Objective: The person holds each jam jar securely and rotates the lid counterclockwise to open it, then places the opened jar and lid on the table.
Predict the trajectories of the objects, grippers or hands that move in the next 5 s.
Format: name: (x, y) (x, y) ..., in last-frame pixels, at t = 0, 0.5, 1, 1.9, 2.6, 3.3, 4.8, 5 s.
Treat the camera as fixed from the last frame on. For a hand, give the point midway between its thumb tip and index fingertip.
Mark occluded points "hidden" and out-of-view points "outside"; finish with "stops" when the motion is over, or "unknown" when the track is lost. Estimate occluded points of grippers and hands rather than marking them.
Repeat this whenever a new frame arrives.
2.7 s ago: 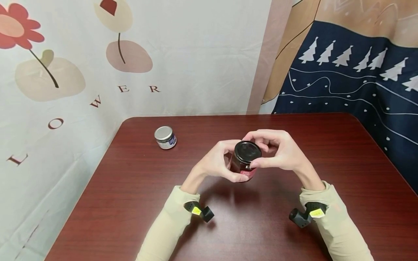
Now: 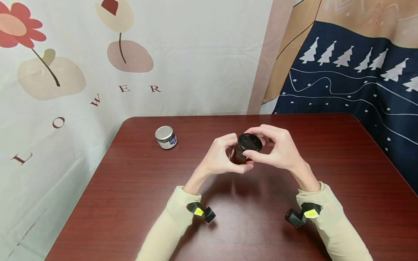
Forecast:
dark jam jar with red label: (244, 154) (244, 157) (245, 160) (246, 161) (244, 158) (243, 153) (235, 144) (234, 143)
black jar lid with white inside: (250, 143) (249, 144) (250, 147) (252, 147) (256, 140) (258, 135) (259, 131) (258, 131)
left hand: (243, 160) (244, 162) (245, 164) (245, 166) (242, 164) (242, 160) (234, 150) (234, 149)
right hand: (241, 145) (240, 145) (241, 148) (243, 145) (247, 139) (250, 134) (254, 131) (254, 131)

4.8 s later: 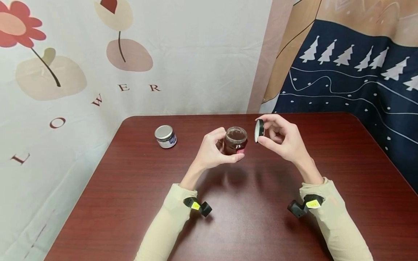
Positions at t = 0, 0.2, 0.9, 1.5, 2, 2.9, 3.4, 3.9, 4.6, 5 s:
dark jam jar with red label: (235, 143) (234, 142) (231, 139) (229, 137) (227, 137) (224, 136) (224, 138) (222, 140) stops
black jar lid with white inside: (259, 130) (258, 130) (255, 132) (253, 134) (250, 136) (248, 139) (248, 139) (247, 142) (245, 146) (244, 146)
left hand: (234, 149) (233, 149) (230, 146) (227, 145) (226, 144) (222, 145) (221, 146) (219, 148) stops
right hand: (254, 130) (254, 130) (250, 132) (248, 134) (245, 138) (243, 140) (243, 140) (242, 142) (240, 146) (239, 147)

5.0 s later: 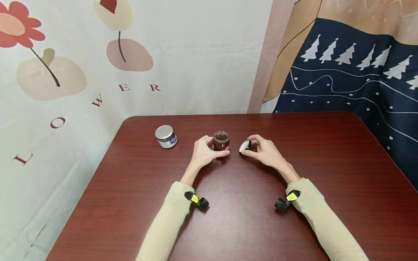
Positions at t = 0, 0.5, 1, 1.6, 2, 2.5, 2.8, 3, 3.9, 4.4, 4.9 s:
left hand: (218, 150) (218, 150) (219, 150) (219, 149) (219, 148) (219, 150) (220, 149) (220, 149) (221, 140) (220, 137) (219, 134)
right hand: (239, 147) (240, 146) (241, 149) (241, 149) (241, 148) (241, 148) (241, 148) (241, 148) (241, 143) (242, 138) (242, 135)

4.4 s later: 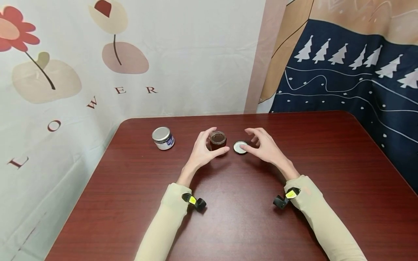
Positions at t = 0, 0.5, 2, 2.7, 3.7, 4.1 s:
left hand: (216, 138) (215, 135) (200, 127) (196, 126) (184, 123) (176, 122)
right hand: (238, 139) (238, 135) (230, 125) (221, 118) (211, 117) (208, 118)

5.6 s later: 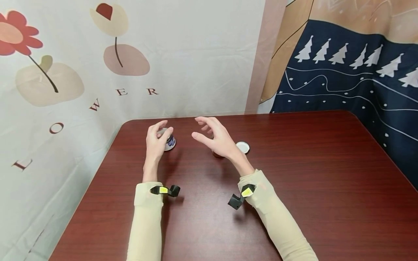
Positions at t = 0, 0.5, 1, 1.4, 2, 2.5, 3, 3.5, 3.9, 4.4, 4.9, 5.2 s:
left hand: (163, 125) (159, 125) (156, 127) (154, 128) (151, 128) (150, 129) (148, 132) (148, 134) (148, 136) (149, 139) (151, 142) (154, 142)
right hand: (188, 127) (183, 130) (179, 133) (176, 134) (169, 136) (169, 136) (164, 138) (161, 139) stops

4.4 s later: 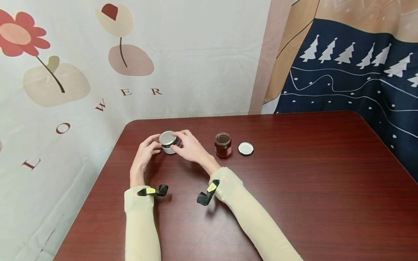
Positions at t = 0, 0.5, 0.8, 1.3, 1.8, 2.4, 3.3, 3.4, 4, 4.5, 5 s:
left hand: (153, 139) (155, 141) (158, 142) (162, 143) (164, 146) (166, 149) stops

